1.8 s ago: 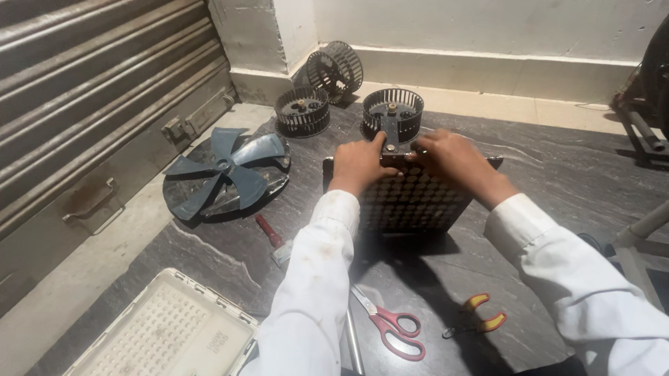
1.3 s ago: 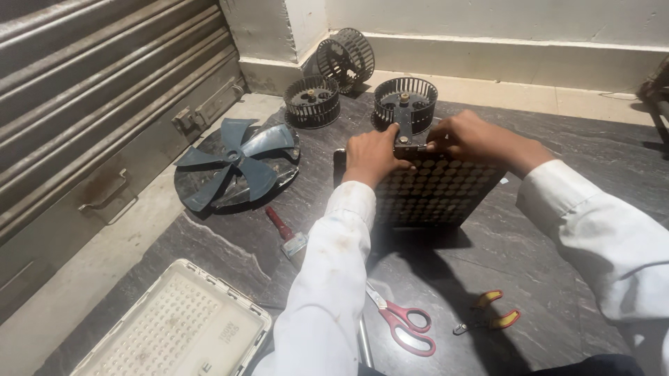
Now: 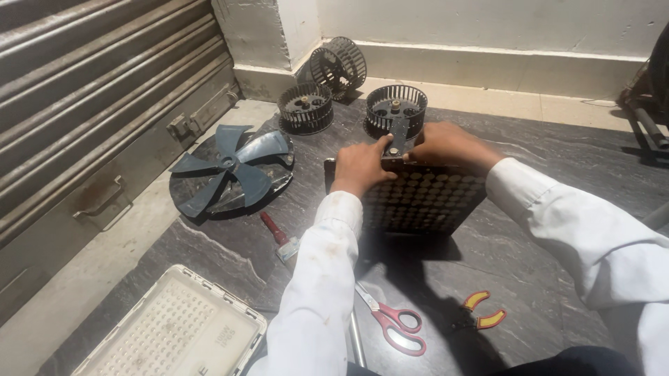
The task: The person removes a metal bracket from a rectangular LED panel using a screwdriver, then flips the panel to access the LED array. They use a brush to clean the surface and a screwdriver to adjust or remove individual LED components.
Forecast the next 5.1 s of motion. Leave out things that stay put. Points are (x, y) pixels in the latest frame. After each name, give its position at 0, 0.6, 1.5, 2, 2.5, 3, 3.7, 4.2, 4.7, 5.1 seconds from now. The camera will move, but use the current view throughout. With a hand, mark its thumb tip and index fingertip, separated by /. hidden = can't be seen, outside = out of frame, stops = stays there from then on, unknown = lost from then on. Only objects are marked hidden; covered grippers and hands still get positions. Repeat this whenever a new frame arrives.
black metal U-shaped bracket: (398, 134) (384, 131) (391, 130) (394, 126) (399, 128) (415, 135) (420, 134) (419, 137) (419, 151) (432, 136)
green-handled screwdriver: hidden hidden hidden hidden hidden hidden hidden hidden (451, 205) (458, 246)
left hand: (394, 176)/(388, 135) (387, 175)/(375, 132) (408, 168)/(383, 134) (399, 166)/(400, 133) (401, 167)/(404, 133) (401, 167)/(390, 142) (399, 176)/(394, 158) (401, 178)/(395, 163) (398, 185)/(395, 169) (395, 179)/(391, 164)
right hand: (406, 155)/(415, 152) (394, 152)/(412, 152) (394, 155)/(410, 158) (403, 154)/(421, 150) (396, 159)/(416, 149) (401, 156)/(423, 158) (422, 157)/(414, 149) (431, 171)/(420, 156) (419, 153)/(420, 146) (444, 160)/(443, 146)

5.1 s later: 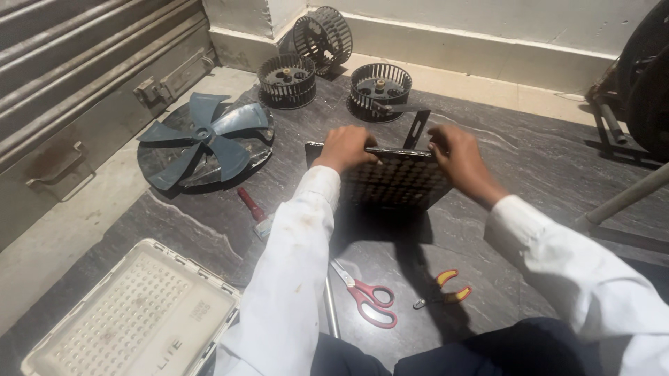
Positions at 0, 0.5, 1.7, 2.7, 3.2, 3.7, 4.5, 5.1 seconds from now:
LED floodlight housing with white reflector: (389, 175) (386, 159) (384, 162) (422, 164) (447, 200) (424, 183) (412, 193) (450, 162)
black 100W lens cover: (389, 182) (388, 165) (384, 165) (422, 166) (447, 202) (424, 185) (409, 195) (451, 166)
black metal U-shaped bracket: (416, 123) (416, 123) (416, 123) (416, 123) (416, 123) (310, 169) (296, 181) (284, 158)
green-handled screwdriver: (435, 228) (439, 279) stops
left hand: (378, 160)/(374, 145) (383, 96)/(376, 112) (298, 134)/(305, 146) (373, 131)/(368, 149) (343, 206)/(322, 175) (283, 204)/(278, 198) (254, 215)/(251, 214) (239, 203)/(236, 209)
right hand: (427, 143)/(426, 130) (427, 146)/(439, 135) (435, 143)/(438, 135) (454, 131)/(459, 125) (439, 158)/(450, 144) (396, 156)/(406, 139) (419, 177)/(421, 163) (514, 145)/(511, 135)

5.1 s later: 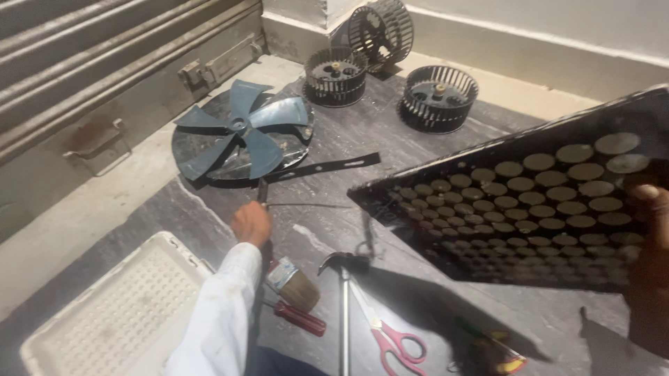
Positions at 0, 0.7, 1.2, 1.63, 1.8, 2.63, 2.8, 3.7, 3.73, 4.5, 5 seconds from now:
LED floodlight housing with white reflector: (533, 204) (474, 236) (429, 256) (399, 246) (399, 248) (393, 267) (396, 267) (395, 260) (395, 260) (430, 224) (473, 197)
black 100W lens cover: (533, 209) (468, 240) hidden hidden hidden hidden hidden hidden hidden hidden (466, 209)
black metal U-shaped bracket: (319, 167) (305, 197) (310, 167) (291, 165) (276, 192) (271, 198) (266, 209) (251, 206) (246, 206) (234, 261) (234, 261)
left hand: (265, 205)/(261, 211) (252, 205)/(243, 210) (249, 181)/(246, 193) (233, 167)/(232, 177) (249, 212)/(239, 215) (342, 197)/(351, 182) (339, 201)/(344, 186) (296, 179)/(288, 174) (290, 177)/(281, 173) (349, 231)/(373, 221) (429, 229)/(420, 216)
right hand: (644, 198)/(635, 183) (465, 211)/(485, 197) (431, 276)/(427, 265) (410, 284)/(406, 282) (406, 286)/(402, 275) (399, 330)/(393, 319) (406, 332)/(403, 324) (407, 332)/(400, 319) (406, 331)/(400, 319) (445, 248)/(447, 242) (470, 189)/(478, 171)

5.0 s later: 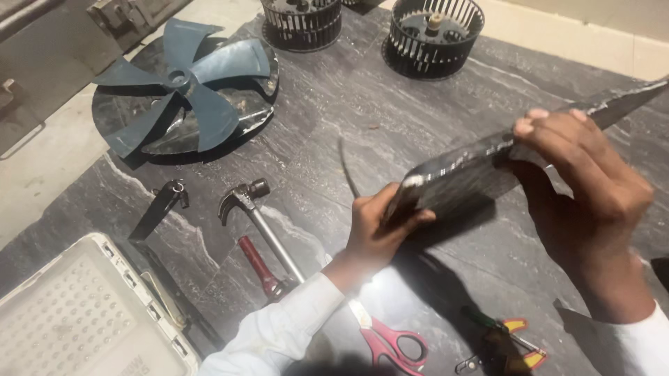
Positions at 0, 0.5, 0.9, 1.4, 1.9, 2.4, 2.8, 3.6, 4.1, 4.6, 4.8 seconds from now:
LED floodlight housing with white reflector: (502, 167) (428, 179) (450, 223) (440, 260) (445, 262) (430, 259) (432, 257) (419, 243) (419, 238) (397, 210) (400, 208)
black 100W lens cover: (491, 184) (428, 179) (450, 223) (440, 260) (445, 262) (430, 259) (432, 257) (419, 243) (419, 238) (397, 210) (400, 208)
left hand: (435, 211)/(422, 192) (365, 163)/(352, 176) (391, 178)/(393, 178) (389, 176)/(375, 167) (414, 182)/(414, 166) (392, 182)/(386, 171) (358, 193)/(343, 191) (340, 190)/(325, 192) (332, 183)/(313, 179) (311, 208)/(294, 192) (315, 206)/(304, 194)
right hand: (501, 156)/(520, 129) (405, 124)/(404, 80) (427, 152)/(429, 127) (429, 181)/(436, 164) (435, 189)/(447, 170) (435, 206)/(473, 178) (404, 178)/(443, 154) (385, 263)/(386, 191) (377, 352)/(363, 257) (393, 292)/(360, 248) (402, 282)/(373, 238)

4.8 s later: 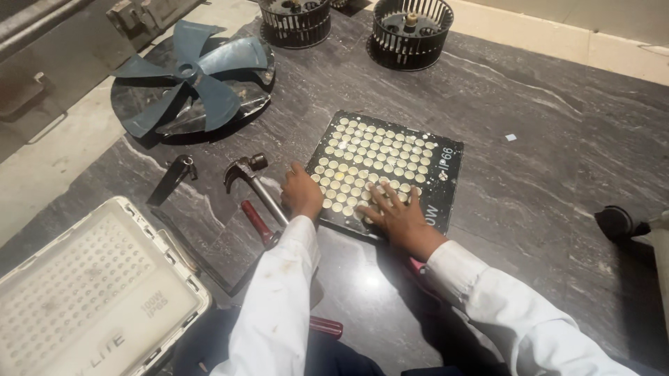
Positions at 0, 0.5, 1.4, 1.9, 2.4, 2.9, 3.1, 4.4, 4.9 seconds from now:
LED floodlight housing with white reflector: (382, 178) (398, 171) (396, 172) (384, 132) (423, 96) (416, 118) (402, 134) (371, 115) (307, 89)
black 100W lens cover: (382, 178) (397, 171) (395, 172) (389, 131) (440, 100) hidden hidden (435, 151) (405, 153)
left hand: (308, 179)/(298, 169) (324, 170)/(327, 181) (324, 164)/(331, 174) (339, 106)/(317, 114) (435, 64)/(425, 88) (501, 101)/(487, 108) (482, 126)/(471, 115) (423, 103)/(413, 90) (300, 35)/(294, 26)
right hand: (384, 242)/(359, 204) (397, 234)/(411, 213) (383, 217)/(397, 210) (384, 180)/(406, 151) (440, 119)/(430, 107) (458, 115)/(436, 101) (432, 127)/(426, 108) (468, 150)/(425, 130) (487, 151)/(450, 137)

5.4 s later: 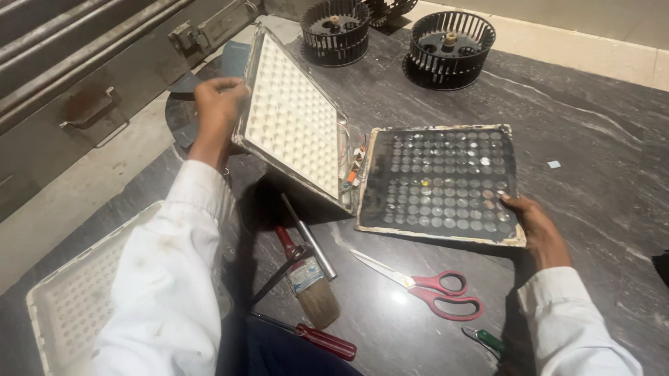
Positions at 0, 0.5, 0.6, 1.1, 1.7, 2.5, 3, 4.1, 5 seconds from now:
LED floodlight housing with white reflector: (298, 120) (327, 150) (334, 154) (350, 164) (366, 170) (367, 169) (365, 167) (366, 170) (403, 189)
black 100W lens cover: (441, 184) (486, 198) (491, 200) (492, 200) (516, 201) (510, 200) (501, 197) stops
left hand: (247, 86)/(243, 79) (265, 144)/(258, 136) (271, 156)/(264, 148) (301, 177)/(284, 171) (328, 191)/(301, 187) (326, 196)/(308, 198) (330, 199)/(298, 189) (367, 203)/(337, 172) (311, 179)/(302, 176)
right hand: (499, 193)/(492, 191) (548, 191)/(576, 217) (548, 194)/(579, 220) (544, 198)/(563, 220) (598, 196)/(607, 205) (565, 219)/(576, 223) (387, 212)/(391, 195) (378, 203)/(384, 197) (375, 186)/(376, 169)

